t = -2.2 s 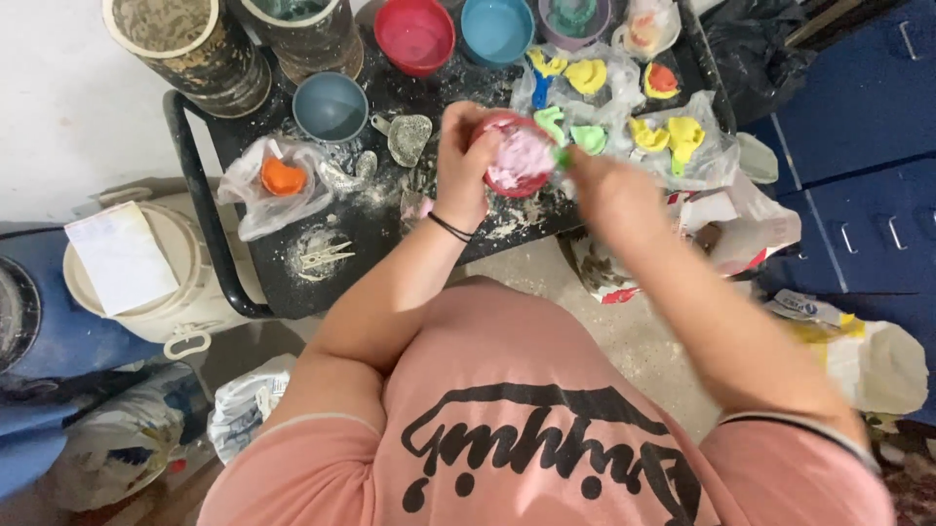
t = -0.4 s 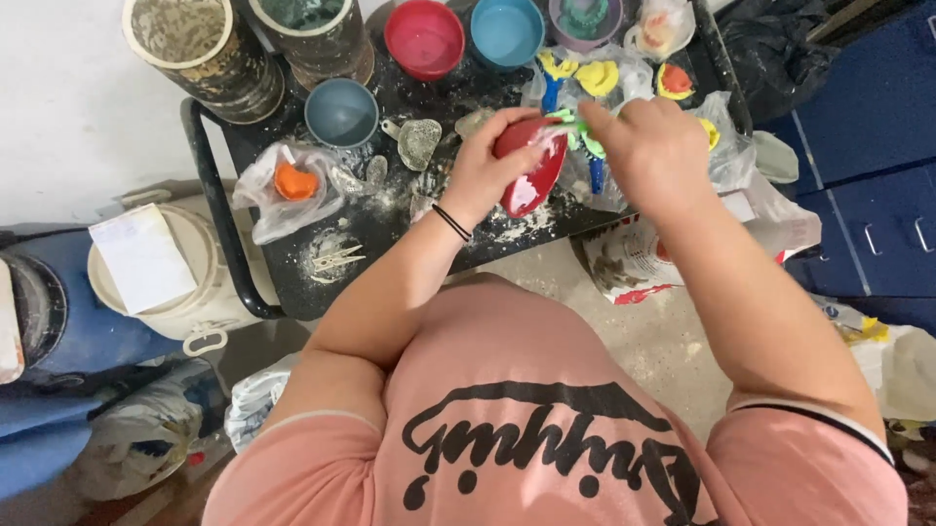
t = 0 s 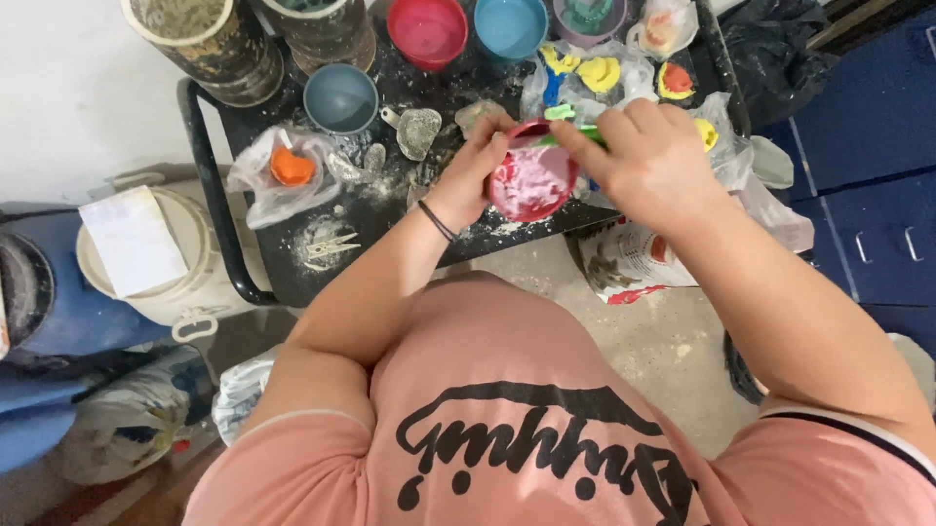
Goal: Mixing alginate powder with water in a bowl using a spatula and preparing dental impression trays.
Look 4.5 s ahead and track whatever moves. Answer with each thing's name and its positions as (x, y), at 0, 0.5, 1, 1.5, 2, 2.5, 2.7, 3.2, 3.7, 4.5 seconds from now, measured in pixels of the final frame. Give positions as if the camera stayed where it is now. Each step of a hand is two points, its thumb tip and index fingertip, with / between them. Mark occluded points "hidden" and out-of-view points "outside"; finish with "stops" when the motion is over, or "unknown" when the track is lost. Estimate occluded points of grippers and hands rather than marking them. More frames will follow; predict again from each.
red rubber mixing bowl: (531, 172) (495, 133) (498, 125) (503, 112) (509, 135) (545, 147) (531, 144) (500, 134) (502, 134) (521, 140)
green plastic spatula: (570, 137) (504, 196) (500, 181) (515, 175) (546, 154) (597, 113) (581, 95) (526, 183) (513, 199) (550, 121)
left hand: (514, 155)/(519, 129) (482, 132)/(473, 81) (491, 109)/(471, 65) (501, 116)/(489, 56) (501, 122)/(496, 74) (515, 156)/(526, 109) (523, 122)/(513, 105) (488, 137)/(466, 91) (488, 122)/(485, 77) (523, 123)/(524, 82)
right hand: (586, 121)/(557, 114) (511, 203)/(495, 204) (514, 210)/(507, 168) (520, 197)/(512, 147) (550, 149)/(559, 144) (592, 106)/(573, 97) (597, 107)/(575, 79) (531, 191)/(524, 181) (512, 222)/(500, 176) (572, 108)/(606, 140)

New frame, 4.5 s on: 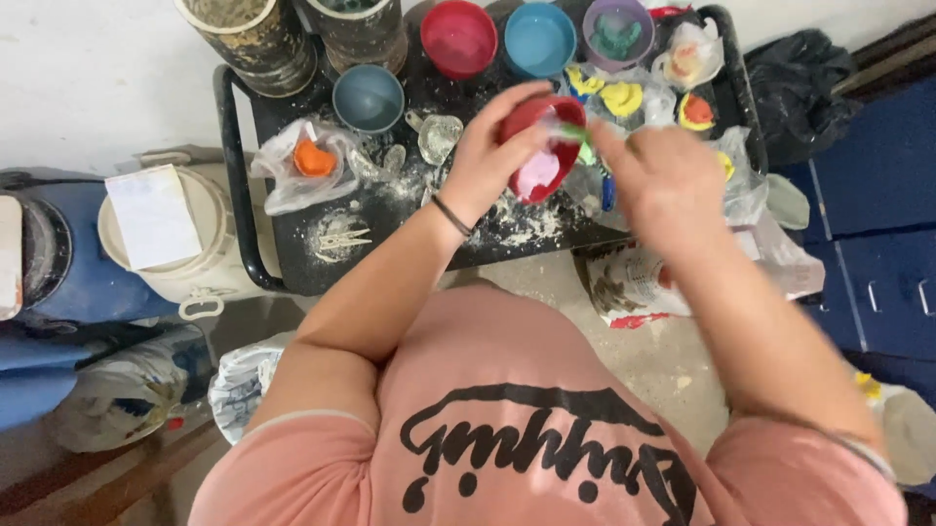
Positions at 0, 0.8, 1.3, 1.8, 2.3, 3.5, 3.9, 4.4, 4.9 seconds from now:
red rubber mixing bowl: (541, 148) (519, 131) (547, 147) (540, 132) (539, 160) (569, 159) (569, 160) (571, 150) (574, 144)
green plastic spatula: (572, 133) (547, 176) (576, 162) (601, 184) (598, 183) (559, 174) (575, 178) (591, 153) (597, 140)
left hand: (545, 131)/(550, 92) (531, 123)/(510, 77) (514, 108)/(535, 103) (519, 111)/(534, 96) (538, 138)/(544, 108) (542, 146)/(570, 107) (556, 133)/(571, 105) (561, 127)/(572, 96) (568, 124)/(579, 92)
right hand: (594, 122)/(625, 156) (550, 188)/(546, 168) (605, 173)/(585, 153) (618, 210)/(615, 222) (625, 194)/(621, 182) (615, 222)/(590, 179) (617, 192)/(595, 173) (629, 181)/(600, 155) (642, 179)/(609, 155)

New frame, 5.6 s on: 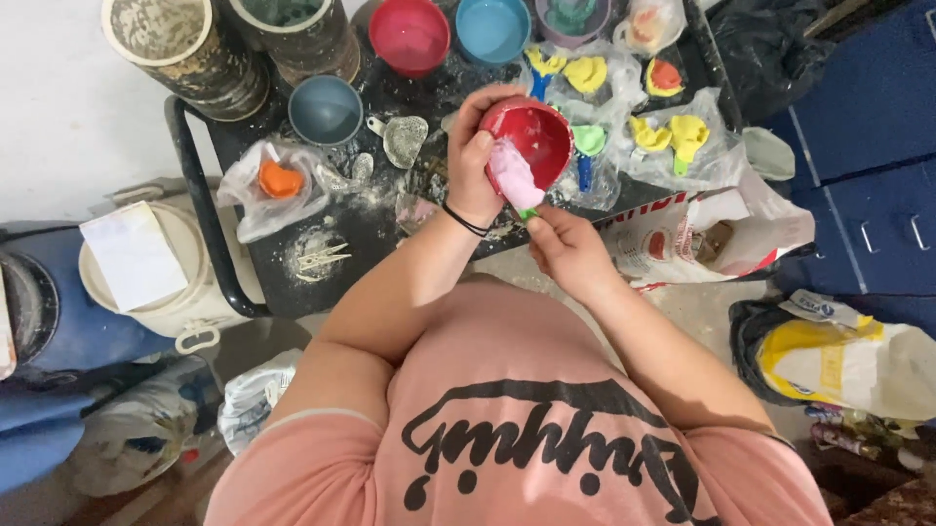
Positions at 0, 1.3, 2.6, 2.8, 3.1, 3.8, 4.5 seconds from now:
red rubber mixing bowl: (525, 146) (524, 218) stops
green plastic spatula: (526, 212) (576, 196) (606, 172) (611, 170) (625, 172) (622, 164) (624, 159)
perforated metal lower impression tray: (345, 175) (357, 186) (529, 165) (535, 165) (537, 164) (554, 163) (549, 164)
left hand: (490, 134)/(512, 98) (362, 193)/(366, 156) (559, 215)/(525, 120) (571, 216)/(522, 108) (567, 205)/(528, 109) (584, 203)/(555, 108) (580, 199)/(550, 106)
right hand: (532, 220)/(520, 227) (578, 205)/(583, 234) (579, 178)/(589, 173) (583, 173)/(593, 168) (605, 172)/(612, 149) (619, 187)/(642, 146) (608, 186)/(631, 144)

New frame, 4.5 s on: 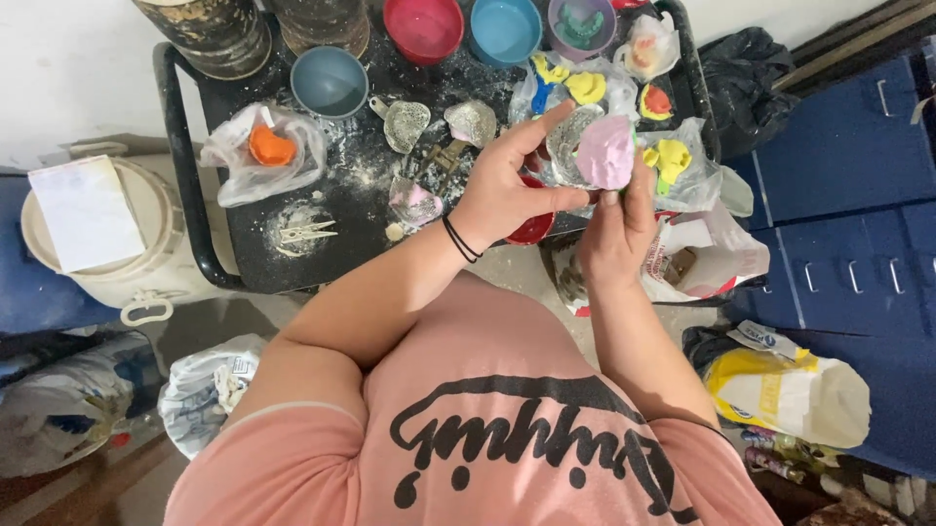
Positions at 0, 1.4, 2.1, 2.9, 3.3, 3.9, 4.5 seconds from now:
green plastic spatula: (629, 164) (606, 100) (613, 112) (611, 128) (585, 149) (595, 167) (607, 173)
perforated metal lower impression tray: (581, 146) (572, 144) (568, 150) (547, 135) (530, 97) (508, 97) (529, 175)
left hand: (585, 197)/(567, 104) (570, 191)/(560, 90) (563, 221)/(566, 101) (544, 177)/(544, 92) (537, 157)/(523, 54) (524, 150)/(502, 56) (511, 223)/(545, 126)
right hand: (611, 188)/(637, 151) (645, 137)/(657, 86) (611, 144)/(629, 100) (654, 163)/(647, 122) (645, 169)/(612, 142) (619, 197)/(622, 165) (621, 183)/(611, 169)

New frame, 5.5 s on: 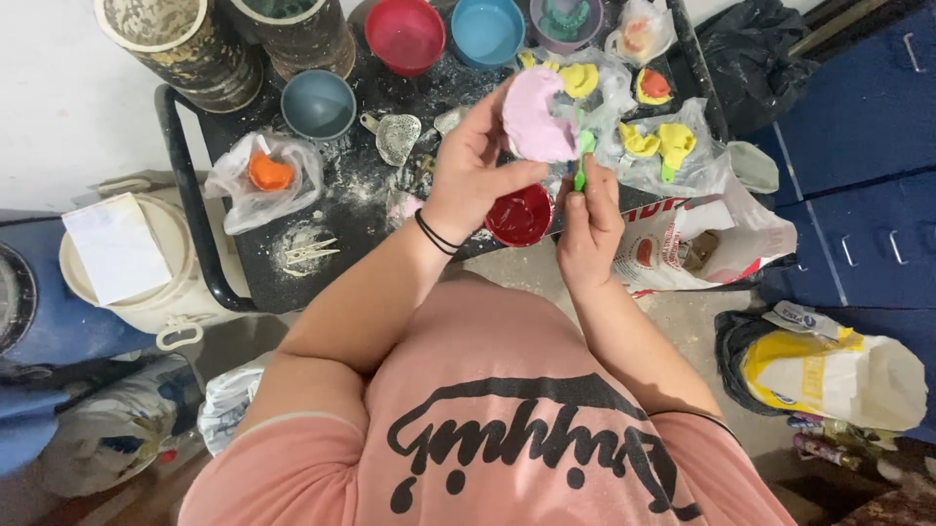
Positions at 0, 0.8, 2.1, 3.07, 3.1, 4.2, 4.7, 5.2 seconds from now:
green plastic spatula: (582, 161) (517, 194) (536, 200) stops
perforated metal lower impression tray: (535, 118) (562, 161) (687, 155) (670, 184) (673, 184) (740, 147) (754, 157) (741, 155)
left hand: (548, 168)/(522, 78) (558, 224)/(564, 111) (516, 209)/(530, 182) (497, 239)/(502, 225) (500, 244)/(497, 215) (524, 23)/(537, 4) (539, 1)/(542, 13) (538, 10)/(542, 4)
right hand: (574, 198)/(588, 162) (556, 233)/(615, 132) (695, 214)/(739, 128) (687, 229)/(718, 163) (692, 228)/(721, 164) (759, 198)/(790, 118) (773, 196)/(800, 127) (760, 194)/(787, 124)

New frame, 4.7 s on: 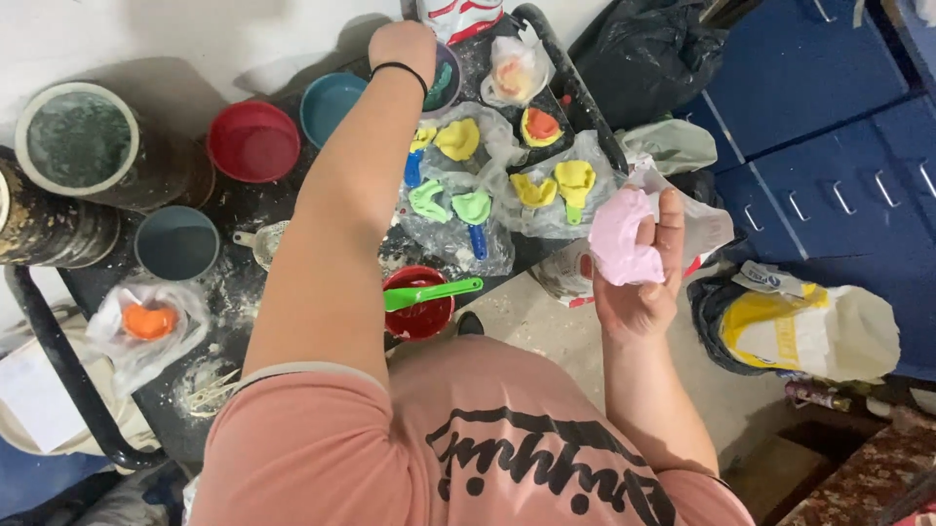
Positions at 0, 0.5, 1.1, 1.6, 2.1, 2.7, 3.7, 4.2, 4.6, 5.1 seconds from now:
perforated metal lower impression tray: (623, 238) (611, 236) (596, 240) (567, 224) (410, 236) (347, 259) (375, 251) (382, 249) (379, 246) (412, 260)
teal green dental cast: (440, 82) (440, 82) (427, 83) (408, 111) (369, 232) (327, 260) (336, 272) hidden hidden hidden
left hand: (405, 57)/(413, 67) (409, 63)/(412, 55) (429, 57)/(418, 39) (397, 91)/(390, 87) (400, 254)/(359, 181) (390, 272)/(326, 206) (400, 284)/(353, 202) (408, 281)/(364, 204) (404, 285)/(367, 203) (375, 293)/(413, 226)
right hand: (643, 288)/(665, 194) (632, 286)/(653, 192) (617, 293)/(639, 195) (585, 270)/(608, 183) (425, 287)/(407, 195) (369, 307)/(313, 210) (381, 313)/(332, 216) (386, 315)/(339, 219) (379, 312)/(351, 211) (427, 325)/(419, 271)

